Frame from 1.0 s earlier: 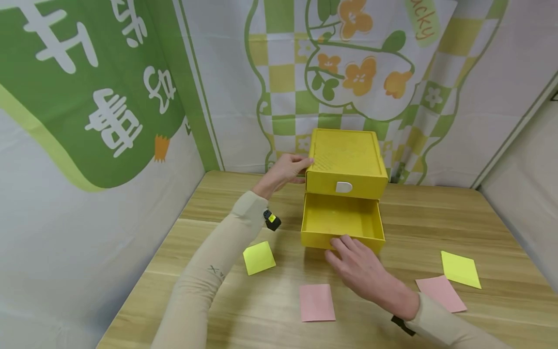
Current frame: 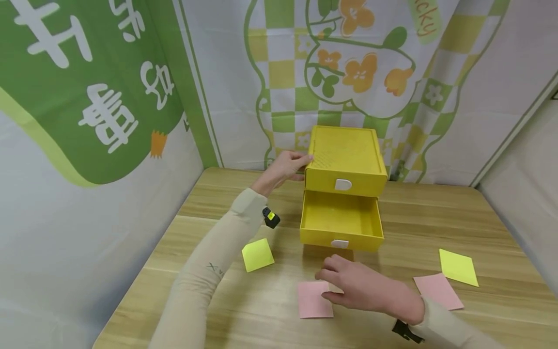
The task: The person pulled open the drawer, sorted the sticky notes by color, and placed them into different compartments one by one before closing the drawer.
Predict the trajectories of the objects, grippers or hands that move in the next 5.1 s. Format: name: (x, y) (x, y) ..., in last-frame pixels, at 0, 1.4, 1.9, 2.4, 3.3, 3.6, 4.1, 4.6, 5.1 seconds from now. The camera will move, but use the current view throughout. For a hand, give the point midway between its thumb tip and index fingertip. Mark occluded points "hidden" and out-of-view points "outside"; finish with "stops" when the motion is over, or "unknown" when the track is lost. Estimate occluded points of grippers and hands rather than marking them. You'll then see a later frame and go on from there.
pink sticky note: (315, 300) (314, 297) (316, 297) (321, 274) (332, 218) (329, 211) (323, 204) (321, 213) (322, 214)
right hand: (311, 286) (309, 310) (303, 313) (309, 284) (324, 220) (325, 212) (321, 205) (314, 214) (323, 215)

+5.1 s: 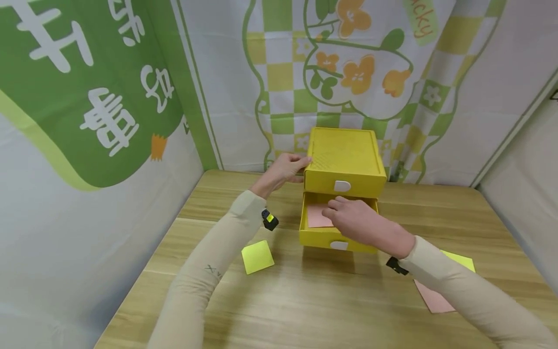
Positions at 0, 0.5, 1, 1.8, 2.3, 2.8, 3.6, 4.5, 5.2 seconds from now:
pink sticky note: (435, 299) (435, 299) (435, 299) (435, 299) (437, 289) (434, 289) (423, 273) (415, 220) (382, 205)
right hand: (322, 216) (354, 207) (384, 238) (407, 274) (412, 277) (415, 277) (402, 262) (400, 212) (365, 195)

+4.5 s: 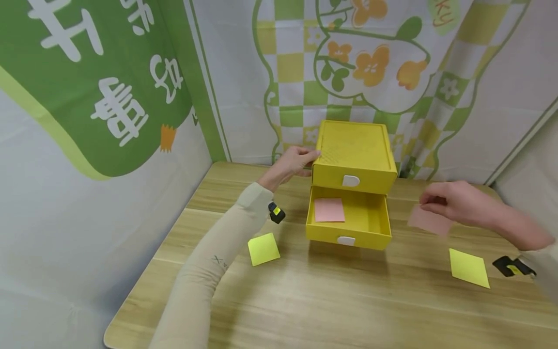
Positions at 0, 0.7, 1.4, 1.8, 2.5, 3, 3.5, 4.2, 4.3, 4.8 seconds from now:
pink sticky note: (431, 219) (396, 203) (366, 214) (364, 220) stops
right hand: (411, 210) (376, 191) (348, 200) (346, 210) (350, 210) (328, 237) (330, 242) stops

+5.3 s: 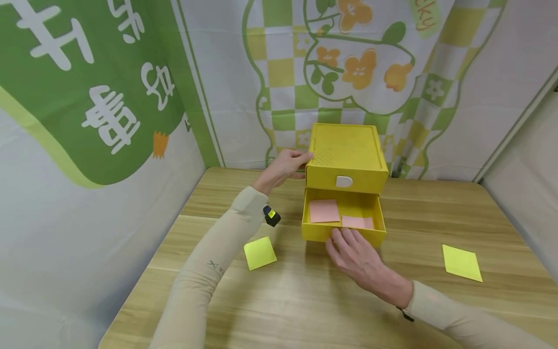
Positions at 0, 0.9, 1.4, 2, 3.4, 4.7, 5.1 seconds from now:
yellow plastic drawer with white handle: (344, 221) (344, 214) (343, 207) (342, 202) stops
right hand: (326, 240) (326, 228) (325, 217) (326, 207) (322, 213) (323, 221) (321, 221)

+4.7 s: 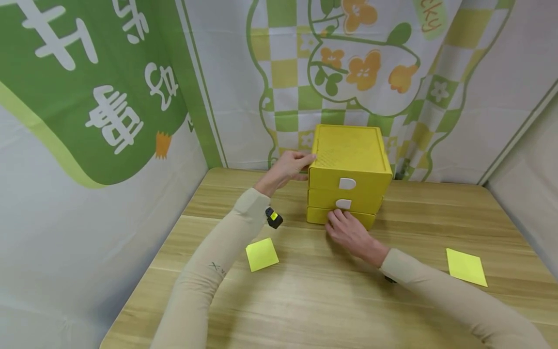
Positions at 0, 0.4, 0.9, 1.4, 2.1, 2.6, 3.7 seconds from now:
yellow plastic drawer with white handle: (341, 217) (341, 219) (342, 226) (342, 239) (343, 244) stops
right hand: (325, 223) (324, 222) (323, 234) (326, 258) (326, 260) (362, 234) (416, 215)

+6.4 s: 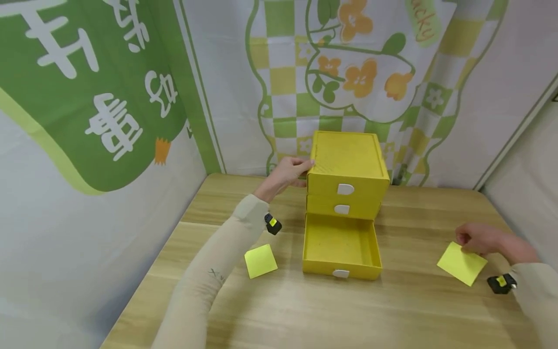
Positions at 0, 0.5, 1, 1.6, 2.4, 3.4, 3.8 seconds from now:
yellow sticky note: (462, 264) (450, 237) (428, 225) (393, 221) (362, 230) (357, 250) (355, 253)
right hand: (452, 247) (442, 226) (423, 213) (389, 212) (353, 219) (345, 234) (349, 229)

